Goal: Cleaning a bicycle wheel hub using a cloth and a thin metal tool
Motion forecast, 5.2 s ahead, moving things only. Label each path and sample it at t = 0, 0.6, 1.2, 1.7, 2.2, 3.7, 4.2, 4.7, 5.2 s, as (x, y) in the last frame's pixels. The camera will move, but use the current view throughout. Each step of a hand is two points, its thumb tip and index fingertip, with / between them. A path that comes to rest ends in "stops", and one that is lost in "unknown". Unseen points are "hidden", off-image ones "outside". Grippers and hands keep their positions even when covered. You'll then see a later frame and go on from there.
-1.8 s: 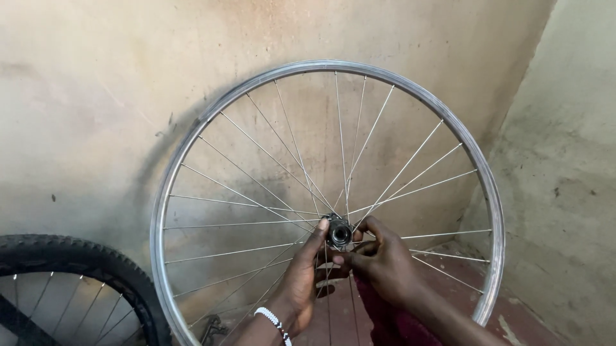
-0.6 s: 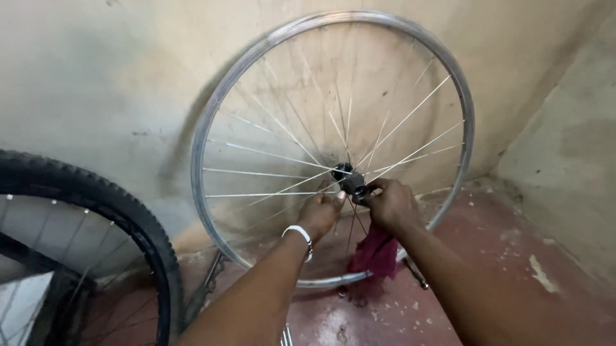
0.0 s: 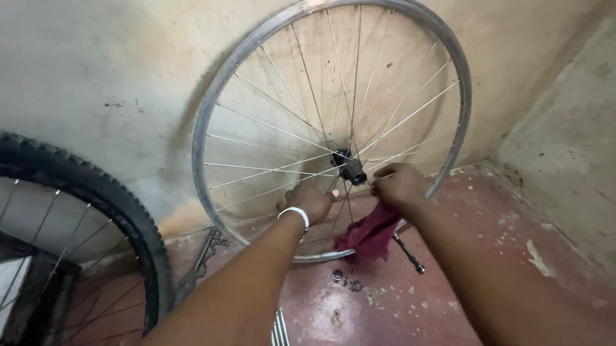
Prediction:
maroon cloth: (371, 235) (446, 205) (420, 288) (382, 332) (367, 329) (368, 326) (392, 295) (390, 305) (361, 254)
thin screwdriver with black handle: hidden hidden hidden hidden hidden hidden (388, 231) (395, 196) (410, 184)
left hand: (334, 197)/(314, 184) (340, 195)/(307, 160) (284, 236)/(282, 246) (235, 313)/(229, 305) (246, 308)/(237, 299) (264, 268)/(259, 266) (366, 232)/(349, 237) (427, 276)/(410, 256) (361, 205)/(363, 189)
right hand: (373, 185)/(372, 180) (459, 106)/(462, 105) (413, 232)/(425, 236) (351, 282)/(362, 292) (340, 291)/(345, 295) (334, 272)/(339, 285) (404, 231)/(404, 236) (415, 202)/(414, 207) (429, 186)/(422, 189)

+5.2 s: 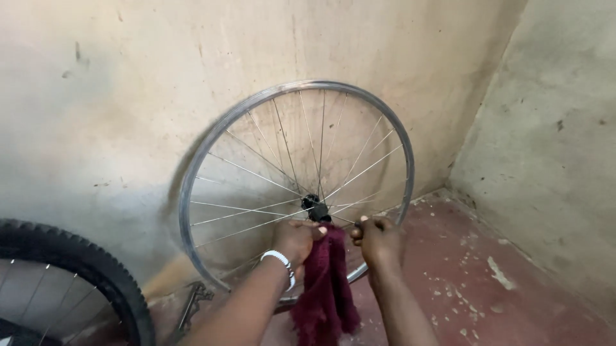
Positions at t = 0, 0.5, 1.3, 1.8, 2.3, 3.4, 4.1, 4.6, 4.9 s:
maroon cloth: (324, 286) (335, 272) (335, 271) (328, 271) (335, 264) (331, 268) (321, 283) (326, 277) (322, 273)
thin screwdriver with black handle: (351, 223) (364, 223) (356, 230) (355, 225) (355, 223) (350, 229) (334, 225) (328, 214) (334, 216)
left hand: (319, 245)/(320, 232) (323, 216)/(327, 219) (328, 221)/(326, 227) (327, 220)/(333, 213) (323, 213)/(327, 214) (322, 218)/(325, 214) (320, 204)/(320, 214) (321, 204)/(319, 215) (318, 200)/(319, 209)
right hand: (365, 223)/(361, 226) (369, 222)/(363, 229) (368, 233)/(363, 228) (375, 225)/(366, 224) (373, 225)/(363, 222) (359, 231)/(359, 233) (334, 228)/(331, 220) (328, 220)/(332, 227) (334, 220)/(335, 227)

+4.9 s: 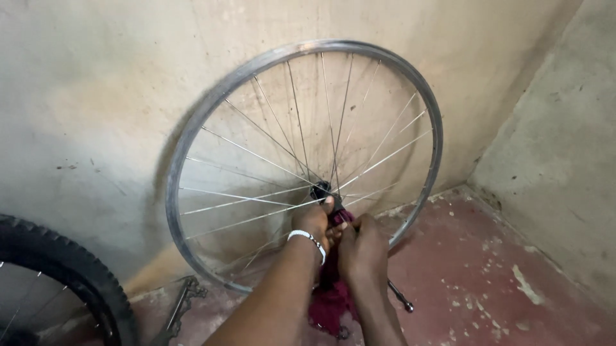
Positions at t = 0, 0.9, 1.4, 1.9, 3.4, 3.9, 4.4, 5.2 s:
silver bicycle wheel without tire: (322, 192) (328, 196) (325, 192) (328, 194) (329, 194) (334, 194) stops
maroon cloth: (330, 288) (337, 291) (340, 276) (341, 287) (344, 290) (348, 280) (345, 276) (344, 285)
thin screwdriver with black handle: (350, 222) (355, 223) (357, 224) (358, 222) hidden (371, 229) (368, 221) hidden
left hand: (329, 199)/(330, 210) (337, 205)/(331, 212) (332, 204)/(328, 211) (333, 202)/(325, 212) (337, 204)/(326, 218) (336, 206)/(338, 215) (343, 200)/(344, 218) (349, 204)/(338, 218)
right hand: (350, 228)/(349, 235) (348, 223)/(349, 229) (355, 228)/(350, 238) (356, 227)/(355, 234) (349, 217)/(348, 224) (366, 231)/(366, 222) (365, 222)/(361, 222) (348, 217)/(356, 228)

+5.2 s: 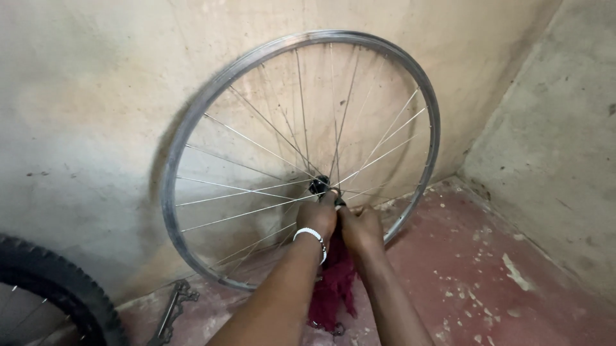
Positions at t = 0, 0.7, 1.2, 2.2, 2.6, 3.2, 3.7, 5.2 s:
silver bicycle wheel without tire: (321, 186) (320, 179) (313, 172) stops
maroon cloth: (334, 279) (335, 279) (325, 261) (324, 255) (317, 250) (291, 274) (310, 238) (306, 256)
left hand: (337, 196)/(327, 210) (335, 189)/(326, 199) (333, 181)/(324, 197) (307, 132)/(292, 97) (308, 130)/(289, 91) (321, 129)/(291, 89) (327, 128)/(291, 89) (336, 121)/(291, 79)
right hand: (336, 209)/(345, 220) (343, 204)/(345, 222) (335, 199)/(329, 215) (349, 208)/(338, 199) (333, 208)/(333, 209) (335, 194)/(339, 210) (329, 208)/(333, 219) (350, 206)/(334, 203)

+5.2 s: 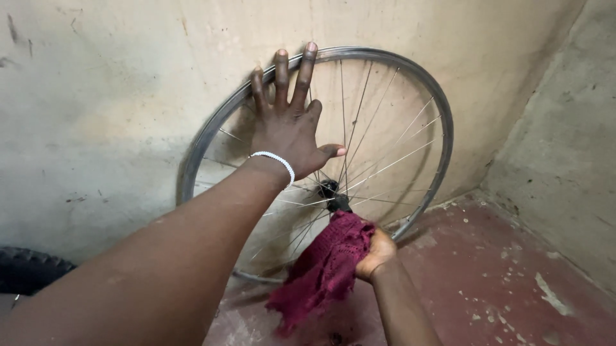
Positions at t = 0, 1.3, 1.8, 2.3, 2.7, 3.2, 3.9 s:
maroon cloth: (322, 269) (346, 231) (383, 300) (326, 282) (414, 251) (321, 281) (317, 273)
right hand: (364, 222)/(348, 219) (344, 234)/(362, 223) (352, 222)/(356, 239) (367, 221)/(369, 217) (350, 224)/(360, 228) (358, 218)/(355, 226) (359, 224)/(347, 216)

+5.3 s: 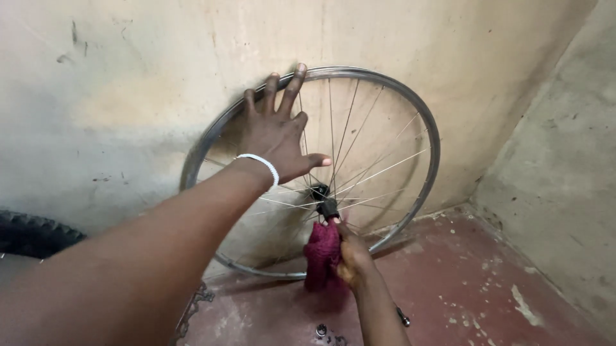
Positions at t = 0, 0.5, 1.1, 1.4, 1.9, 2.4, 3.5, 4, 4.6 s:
silver bicycle wheel without tire: (321, 196) (310, 202) (274, 213) stops
maroon cloth: (323, 256) (354, 287) (348, 311) (351, 335) (313, 308) (312, 318) (375, 297) (356, 341) (342, 298)
thin screwdriver with black handle: hidden hidden hidden hidden (349, 238) (378, 217) (397, 175) (356, 221) (354, 243)
left hand: (332, 154)/(297, 122) (316, 158)/(281, 144) (312, 221)/(296, 218) (343, 252)/(341, 248) (304, 241)/(291, 235) (304, 233)/(289, 230) (331, 262)/(343, 228) (343, 242)/(354, 240) (296, 219)/(296, 216)
right hand: (333, 223)/(323, 221) (373, 254)/(356, 245) (347, 238)/(346, 246) (345, 264)/(349, 278) (345, 263)/(368, 272) (363, 227)/(378, 246) (375, 215)/(376, 202) (351, 246)/(335, 234) (353, 272)/(355, 263)

